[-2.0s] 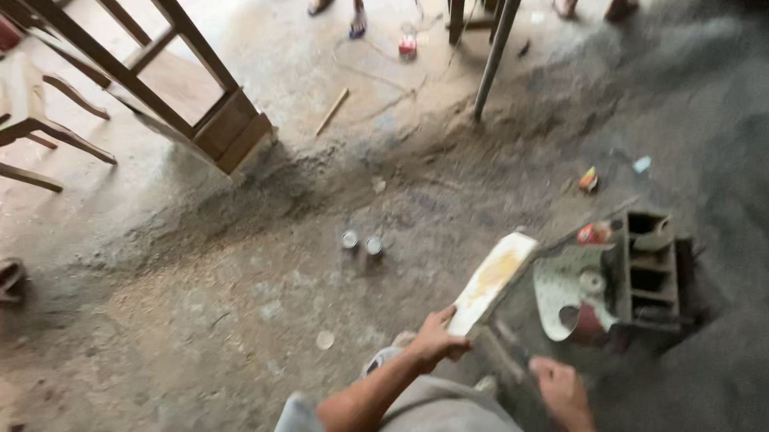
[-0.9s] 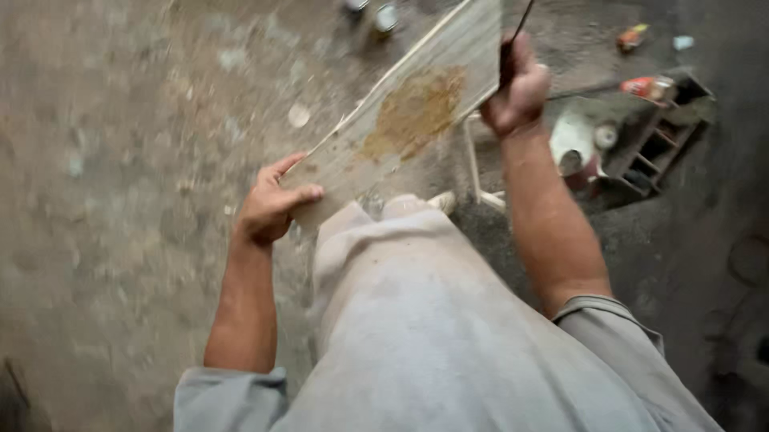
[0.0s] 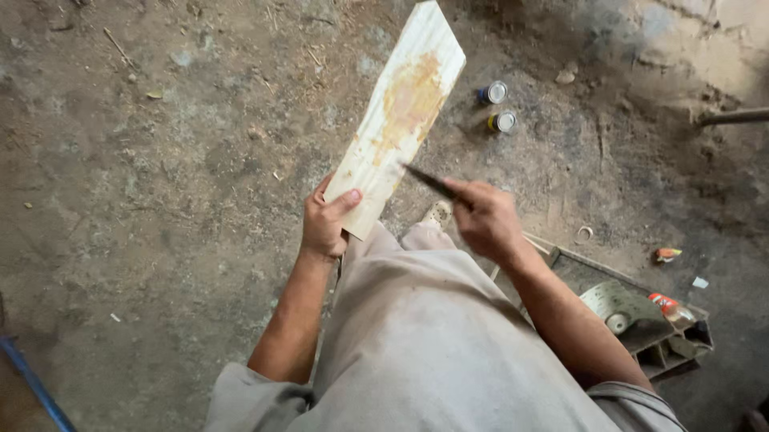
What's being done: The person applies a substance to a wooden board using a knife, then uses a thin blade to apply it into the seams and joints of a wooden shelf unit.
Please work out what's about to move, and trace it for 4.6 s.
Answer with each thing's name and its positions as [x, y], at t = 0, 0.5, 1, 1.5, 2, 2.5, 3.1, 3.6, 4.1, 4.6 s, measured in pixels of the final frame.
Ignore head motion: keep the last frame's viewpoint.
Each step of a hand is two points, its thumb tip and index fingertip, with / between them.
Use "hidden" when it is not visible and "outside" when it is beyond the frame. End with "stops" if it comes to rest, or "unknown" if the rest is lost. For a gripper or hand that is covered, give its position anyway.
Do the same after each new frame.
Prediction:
pale wooden board with yellow paste stain: [398, 120] [398, 119] [395, 142] [403, 129] [409, 134] [407, 133] [405, 137] [403, 145] [395, 108] [389, 86]
dark thin-bladed knife: [433, 182] [427, 168] [464, 108] [456, 132] [479, 100] [470, 118] [443, 143] [458, 116] [455, 152] [484, 143]
left hand: [357, 194]/[356, 169] [363, 199]/[360, 172] [355, 217]/[351, 188] [359, 205]/[358, 176] [358, 209]/[356, 180] [362, 208]/[358, 178] [367, 201]/[363, 175] [356, 214]/[355, 188] [347, 167]/[350, 144] [366, 139]/[364, 127]
right hand: [458, 197]/[448, 179] [453, 177]/[445, 162] [486, 127]/[473, 114] [484, 150]/[473, 143] [505, 118]/[493, 110] [494, 141]/[483, 129] [476, 167]/[460, 145] [487, 138]/[470, 116] [479, 186]/[468, 165] [493, 167]/[492, 154]

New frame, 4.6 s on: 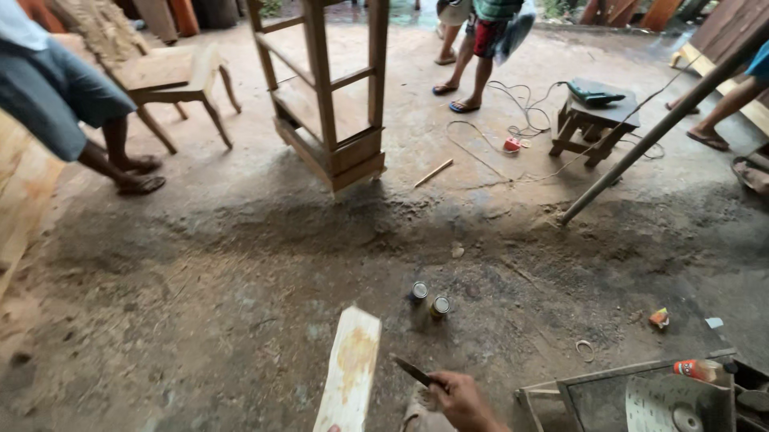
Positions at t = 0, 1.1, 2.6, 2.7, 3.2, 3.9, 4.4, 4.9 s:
pale wooden board with yellow paste stain: [350, 372] [395, 240] [472, 242] [467, 245] [463, 228] stops
dark thin-bladed knife: [417, 373] [406, 268] [473, 260] [466, 259] [424, 181] [419, 171] [414, 173] [430, 183]
thin wooden trim molding strip: hidden hidden [403, 172] [402, 173] [388, 180] stops
left hand: [347, 420]/[346, 414] [374, 266]/[379, 265] [398, 167]/[396, 162] stops
right hand: [431, 386]/[427, 378] [388, 265]/[389, 264] [455, 261]/[459, 261] [455, 262]/[457, 266] [432, 186]/[430, 184] [425, 174]/[423, 176] [420, 178]/[418, 181] [427, 191]/[427, 188]

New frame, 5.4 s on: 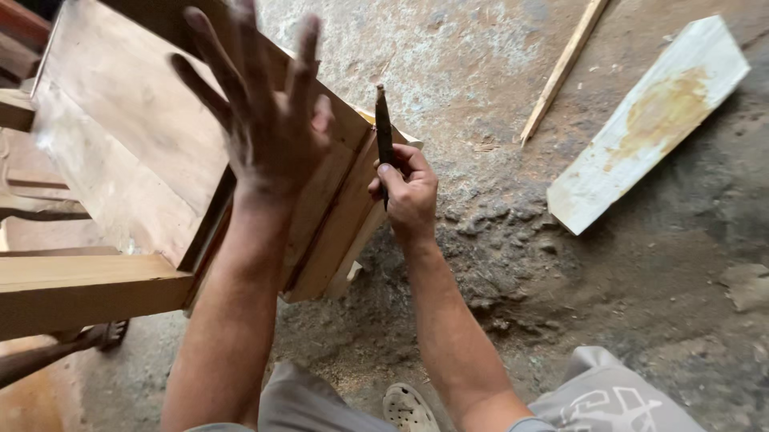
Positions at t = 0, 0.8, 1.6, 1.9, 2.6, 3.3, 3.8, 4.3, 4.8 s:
dark thin-bladed knife: [383, 134] [382, 126] [383, 126] [333, 143] [316, 148] [311, 150] [325, 165] [301, 148] [315, 148]
thin wooden trim molding strip: [258, 198] [253, 186] [266, 161] [270, 148] [251, 182] [230, 195] [221, 202] [223, 207] [227, 199]
left hand: [296, 91]/[302, 31] [290, 76]/[295, 18] [305, 123]/[295, 57] [277, 133]/[284, 70] [260, 140]/[269, 92] [242, 127]/[245, 87] [207, 140]/[176, 81] [216, 134]/[203, 88] [228, 125]/[215, 77]
right hand: [382, 162]/[381, 149] [385, 158]/[384, 145] [384, 159]/[384, 146] [343, 175]/[339, 156] [325, 178]/[322, 152] [331, 182]/[324, 156] [353, 186]/[346, 171] [331, 165]/[325, 155] [351, 172]/[338, 157]

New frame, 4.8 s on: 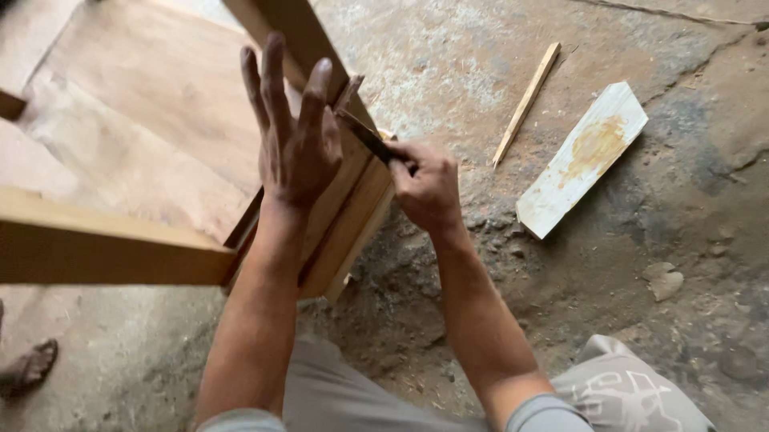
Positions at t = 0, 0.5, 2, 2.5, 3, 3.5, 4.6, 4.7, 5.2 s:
dark thin-bladed knife: [370, 138] [387, 104] [394, 111] [391, 109] [392, 107] [388, 108] [386, 112] [386, 108] [391, 107]
thin wooden trim molding strip: [300, 174] [297, 174] hidden [295, 176] [289, 199] [285, 199] [290, 192] [292, 191] [305, 188]
left hand: [303, 112]/[321, 66] [352, 129]/[342, 81] [339, 128]/[352, 83] [358, 121]/[349, 68] [358, 83]/[353, 60] [354, 77]/[346, 48] [354, 112]/[355, 75] [351, 109]/[357, 75] [343, 109]/[362, 54]
right hand: [400, 159]/[388, 147] [411, 123]/[403, 112] [414, 136]/[407, 124] [407, 138]/[401, 126] [408, 134]/[402, 124] [406, 137]/[398, 128] [403, 138]/[395, 129] [403, 140]/[395, 129] [418, 120]/[408, 113]

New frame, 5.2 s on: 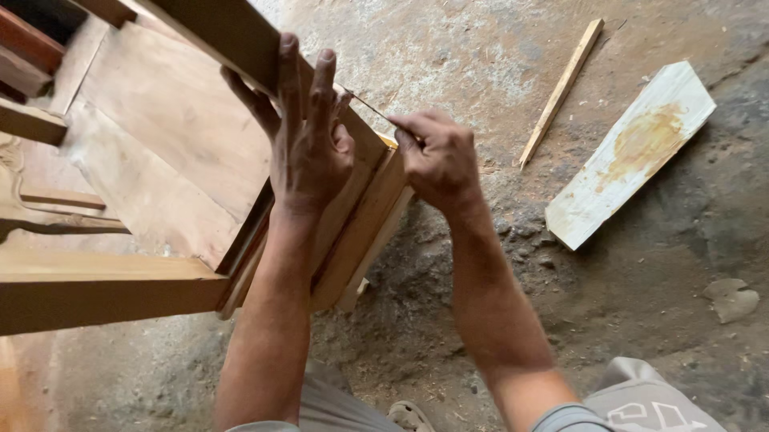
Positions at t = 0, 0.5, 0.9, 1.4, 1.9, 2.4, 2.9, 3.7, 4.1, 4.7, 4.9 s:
pale wooden board with yellow paste stain: [632, 155] [632, 155] [632, 155] [632, 155] [632, 155] [632, 155] [632, 155] [632, 155] [592, 169] [568, 194] [560, 243]
dark thin-bladed knife: [375, 110] [359, 104] [419, 123] [316, 179] [266, 184] [331, 230] [287, 189] [613, 171] [619, 307] [608, 317] [585, 315]
thin wooden trim molding strip: [284, 204] [295, 210] [316, 196] [370, 173] [365, 168] [400, 212] [368, 175] [312, 114] [266, 116] hidden hidden
left hand: [326, 116]/[325, 61] [326, 138]/[321, 62] [312, 126]/[275, 67] [308, 258]/[303, 244] [296, 261]/[296, 245] [342, 287]/[339, 275] [306, 257]/[310, 257] [291, 255]/[282, 222] [541, 265]/[528, 199] [490, 271]/[498, 207] [466, 284]/[478, 223]
right hand: [404, 123]/[395, 116] [389, 119]/[387, 132] [408, 126]/[398, 116] [341, 207]/[330, 180] [290, 196]/[292, 180] [355, 253]/[340, 226] [320, 202]/[311, 188] [693, 223]/[635, 188] [638, 349]/[642, 330] [617, 358]/[620, 341] [593, 348]/[595, 333]

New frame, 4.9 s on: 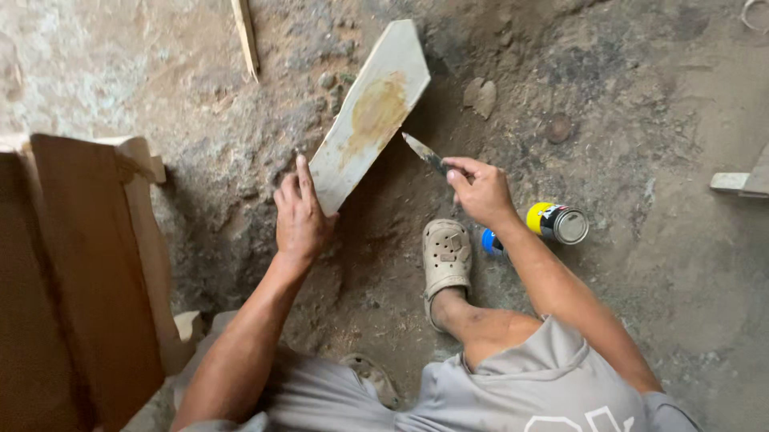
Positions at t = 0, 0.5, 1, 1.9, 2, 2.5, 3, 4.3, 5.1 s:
pale wooden board with yellow paste stain: [369, 116] [376, 131] [377, 146] [370, 140] [373, 135] [380, 135] [380, 141] [377, 143] [383, 140]
dark thin-bladed knife: [429, 156] [417, 171] [431, 166] [422, 146] [412, 156] [431, 127] [402, 167] [427, 186] [412, 177]
left hand: [335, 213]/[294, 156] [338, 223]/[314, 171] [327, 227]/[326, 202] [328, 238]/[318, 189] [328, 235]/[317, 183] [327, 222]/[313, 184] [328, 230]/[314, 190] [340, 236]/[313, 188] [340, 235]/[316, 188]
right hand: [452, 175]/[445, 163] [440, 188]/[431, 175] [445, 181]/[442, 174] [441, 167]/[433, 156] [432, 164]/[424, 152] [449, 148]/[445, 129] [423, 185]/[417, 166] [439, 204]/[434, 184] [443, 193]/[432, 184]

